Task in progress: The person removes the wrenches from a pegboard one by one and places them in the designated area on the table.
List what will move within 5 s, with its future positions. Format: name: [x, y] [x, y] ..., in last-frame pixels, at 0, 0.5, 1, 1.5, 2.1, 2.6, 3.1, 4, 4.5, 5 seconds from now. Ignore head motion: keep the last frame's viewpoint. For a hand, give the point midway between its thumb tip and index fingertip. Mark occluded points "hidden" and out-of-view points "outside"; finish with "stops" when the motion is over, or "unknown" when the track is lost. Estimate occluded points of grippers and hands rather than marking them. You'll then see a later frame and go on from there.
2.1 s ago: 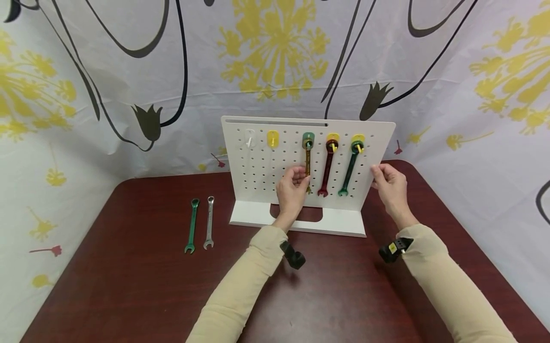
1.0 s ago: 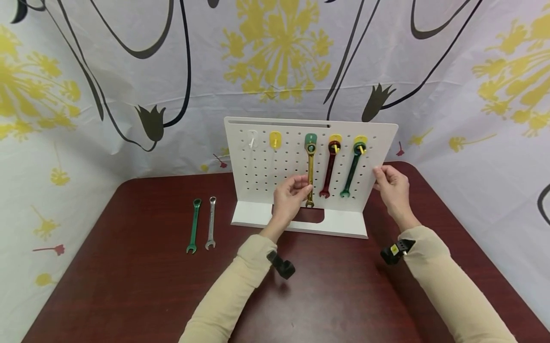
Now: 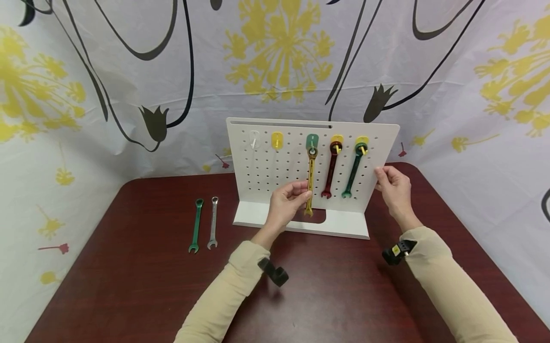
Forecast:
gold combination wrench: [310, 182] [310, 184] [312, 185] [312, 185] [314, 183] [306, 186] [294, 193] [268, 203] [252, 207] [233, 211]
left hand: [315, 189] [315, 190] [316, 190] [316, 189] [318, 190] [311, 194] [299, 201] [274, 210] [258, 212] [238, 215]

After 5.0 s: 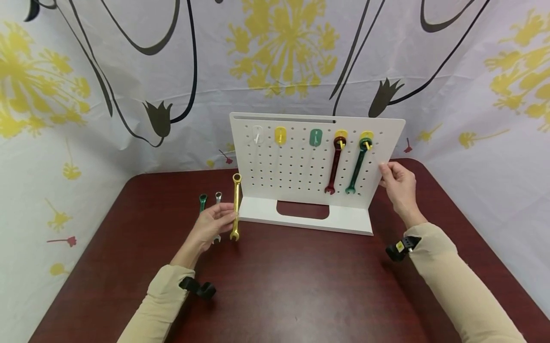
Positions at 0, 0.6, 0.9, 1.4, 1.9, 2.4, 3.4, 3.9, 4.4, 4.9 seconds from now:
gold combination wrench: [236, 207] [214, 212] [206, 214] [196, 217] [189, 219] [185, 220] stops
left hand: [241, 211] [218, 215] [210, 217] [201, 217] [194, 220] [189, 221] stops

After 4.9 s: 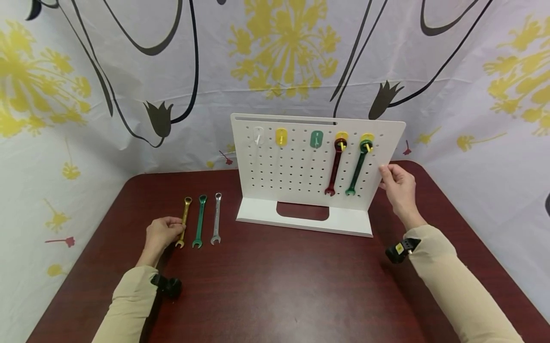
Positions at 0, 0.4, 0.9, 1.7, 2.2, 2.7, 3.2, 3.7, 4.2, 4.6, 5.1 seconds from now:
left hand: [188, 226] [188, 225] [187, 223] [228, 195] [260, 194] [284, 194] [301, 193] [314, 190] [325, 189] [329, 188] [333, 184]

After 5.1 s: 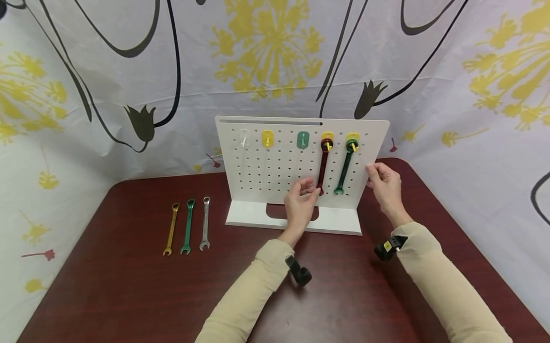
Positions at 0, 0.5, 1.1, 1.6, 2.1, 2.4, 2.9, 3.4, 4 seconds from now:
left hand: [322, 184] [325, 181] [327, 178] [329, 178] stops

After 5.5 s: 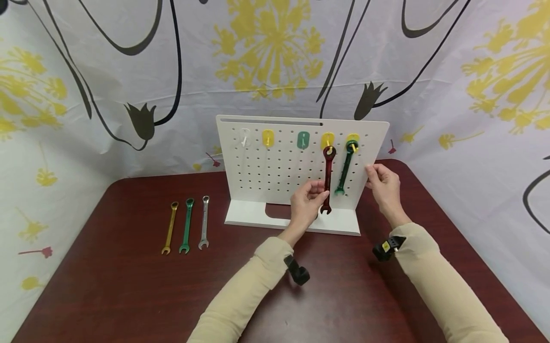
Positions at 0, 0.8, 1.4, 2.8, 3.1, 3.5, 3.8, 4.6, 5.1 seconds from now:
red combination wrench: [327, 180] [328, 187] [328, 186] [302, 201] [295, 204] [282, 208] [271, 210] [240, 213] [218, 217]
left hand: [332, 188] [332, 194] [332, 192] [306, 210] [300, 213] [287, 215] [275, 216] [244, 220] [221, 222]

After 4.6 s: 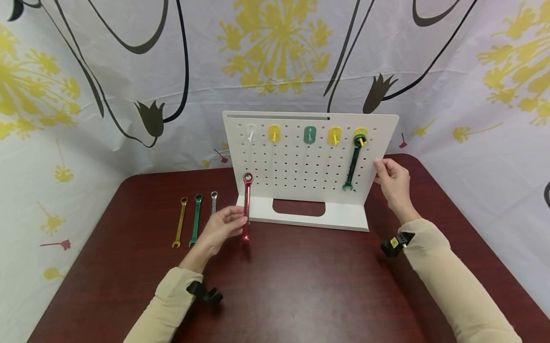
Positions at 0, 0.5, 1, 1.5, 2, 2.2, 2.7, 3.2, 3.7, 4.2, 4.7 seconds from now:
red combination wrench: [247, 209] [226, 213] [203, 217] [183, 220] [170, 223] [168, 225] [164, 227] stops
left hand: [251, 215] [229, 217] [207, 220] [189, 222] [174, 225] [173, 226] [169, 227] [170, 229] [166, 231] stops

